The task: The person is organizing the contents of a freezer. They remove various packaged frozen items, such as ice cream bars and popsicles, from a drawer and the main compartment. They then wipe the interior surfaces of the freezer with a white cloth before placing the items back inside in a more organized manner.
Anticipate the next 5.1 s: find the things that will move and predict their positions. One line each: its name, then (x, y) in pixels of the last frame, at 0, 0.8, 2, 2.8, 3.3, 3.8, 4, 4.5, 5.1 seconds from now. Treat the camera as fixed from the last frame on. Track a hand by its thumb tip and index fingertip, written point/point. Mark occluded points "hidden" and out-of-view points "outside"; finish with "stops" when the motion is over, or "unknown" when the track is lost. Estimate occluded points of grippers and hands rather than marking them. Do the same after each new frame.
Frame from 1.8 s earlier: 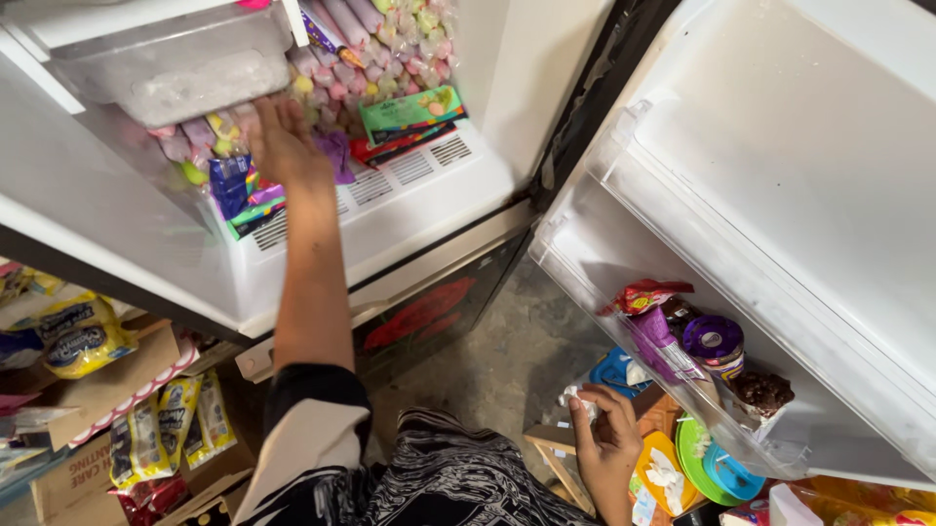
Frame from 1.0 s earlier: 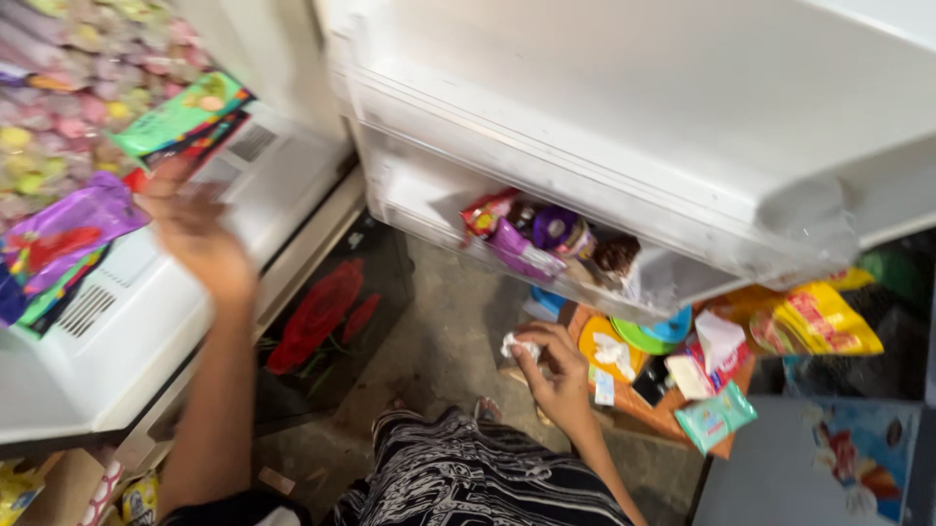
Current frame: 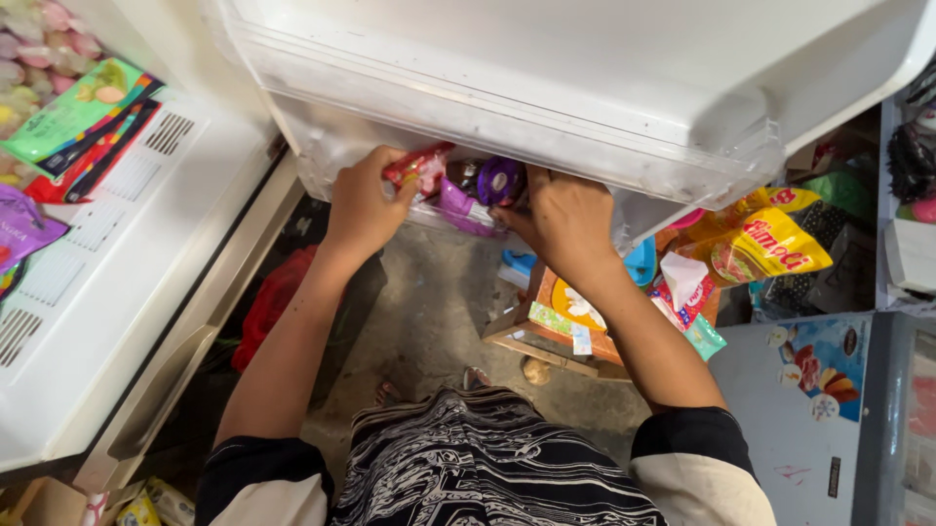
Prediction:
red ice cream packet: (418, 168) (138, 207) outside (71, 240) (61, 246) (58, 242) (53, 249) (61, 257) (64, 245)
purple-lidded ice cream cone: (500, 181) (358, 281) outside hidden hidden outside hidden hidden hidden
left hand: (419, 179)/(404, 158) (123, 219)/(134, 218) (34, 272)/outside (122, 264)/(43, 240) (112, 269)/(33, 238) (118, 281)/(48, 242) stops
right hand: (498, 214)/(535, 146) (387, 311)/(389, 227) outside outside outside outside outside outside outside

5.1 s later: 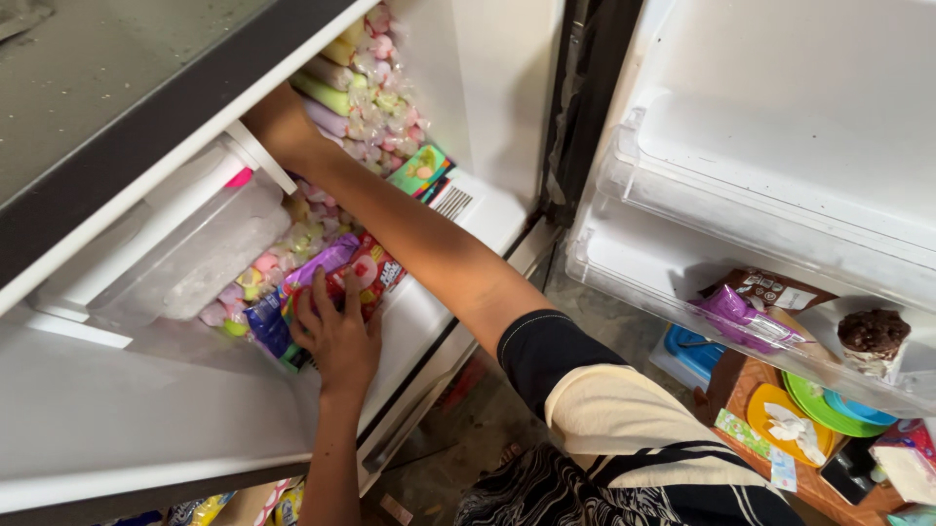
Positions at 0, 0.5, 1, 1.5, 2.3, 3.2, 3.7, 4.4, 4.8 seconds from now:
crumpled white cloth: hidden (288, 128) (297, 135) (306, 143) (597, 359) (727, 417) (795, 418) hidden hidden
red ice cream packet: (358, 275) (366, 275) (358, 279) (369, 277) (352, 208) (364, 236) stops
tan ice pop tube: (797, 330) (797, 330) (797, 330) (797, 330) (797, 330) (797, 330) (797, 330) (798, 315) (799, 304)
left hand: (380, 312)/(351, 273) (380, 316)/(354, 271) (380, 313)/(353, 272) (390, 306)/(354, 266) (354, 246)/(368, 206) (421, 274)/(419, 244) (729, 308)/(729, 286) (708, 293)/(713, 282) (691, 312)/(708, 271)
right hand: (243, 113)/(238, 76) (273, 133)/(284, 80) (240, 126)/(274, 80) (285, 143)/(308, 128) (573, 350)/(570, 341) (702, 415)/(706, 396) (779, 420)/(790, 409) (742, 298)/(731, 294) (838, 312)/(838, 309)

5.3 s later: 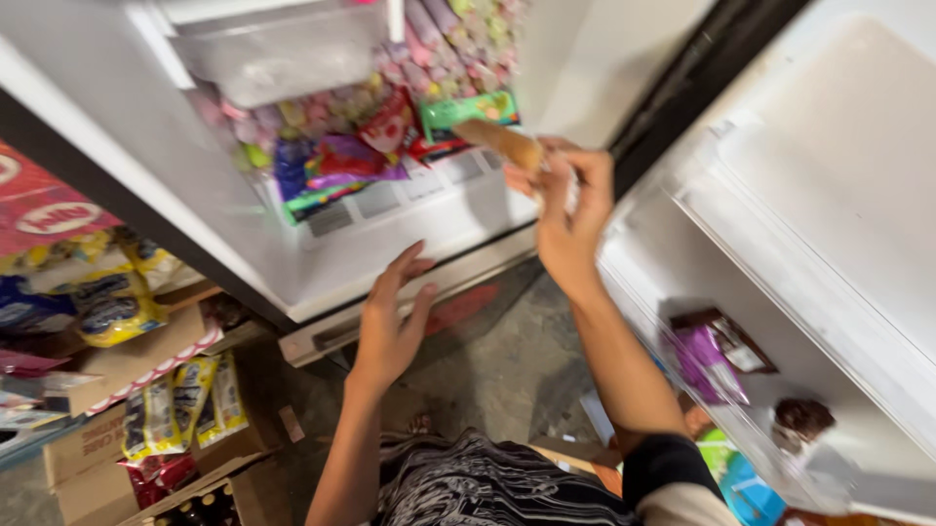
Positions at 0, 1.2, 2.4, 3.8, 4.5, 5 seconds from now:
crumpled white cloth: hidden (468, 121) (470, 93) (498, 182) hidden hidden
purple-lidded ice cream cone: hidden hidden hidden (420, 126) (312, 302) (317, 246)
tan ice pop tube: (500, 142) (434, 80) (431, 45) (504, 131) hidden hidden
left hand: (432, 285)/(420, 242) (349, 283)/(342, 246) (394, 93)/(384, 81) (430, 168)/(443, 131) (328, 280)/(283, 287) (325, 255)/(275, 226)
right hand: (560, 163)/(557, 163) (456, 98)/(456, 98) (457, 68)/(457, 68) (510, 161)/(511, 162) (287, 148)/(267, 134) (277, 156)/(260, 130)

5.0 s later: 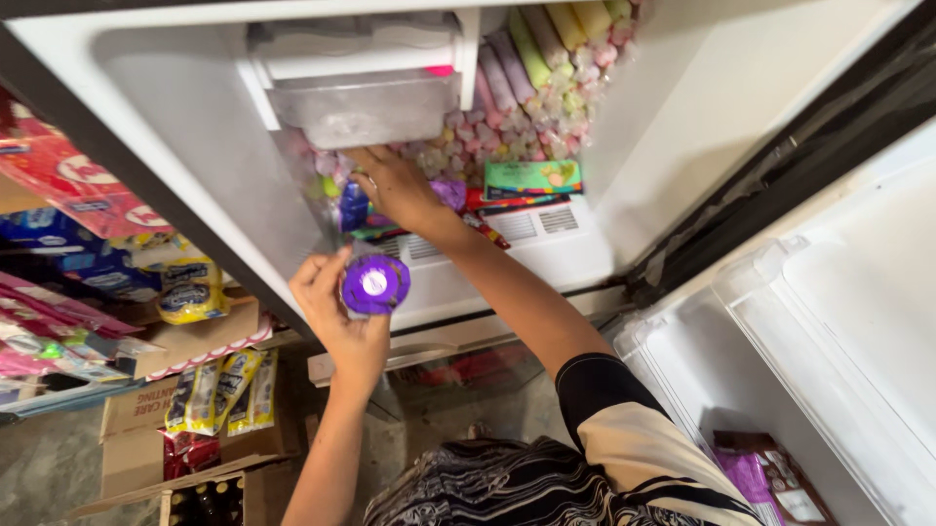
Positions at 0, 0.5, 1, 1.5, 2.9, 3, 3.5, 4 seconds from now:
crumpled white cloth: hidden (511, 246) hidden hidden hidden outside outside hidden
purple-lidded ice cream cone: (374, 283) (478, 233) (482, 149) (487, 75) hidden hidden hidden hidden
brown ice cream packet: (781, 473) (781, 473) (781, 473) (781, 473) (781, 473) (781, 473) (781, 473) (817, 507)
left hand: (380, 284)/(341, 250) (489, 248)/(465, 194) (463, 265)/(429, 207) (466, 272)/(436, 215) (699, 456)/(721, 436) (713, 464)/(735, 444) (770, 473)/(801, 453) (788, 480)/(794, 472)
right hand: (358, 176)/(349, 151) (511, 195)/(492, 209) (463, 56)/(483, 34) (471, 85)/(502, 39) outside outside outside outside

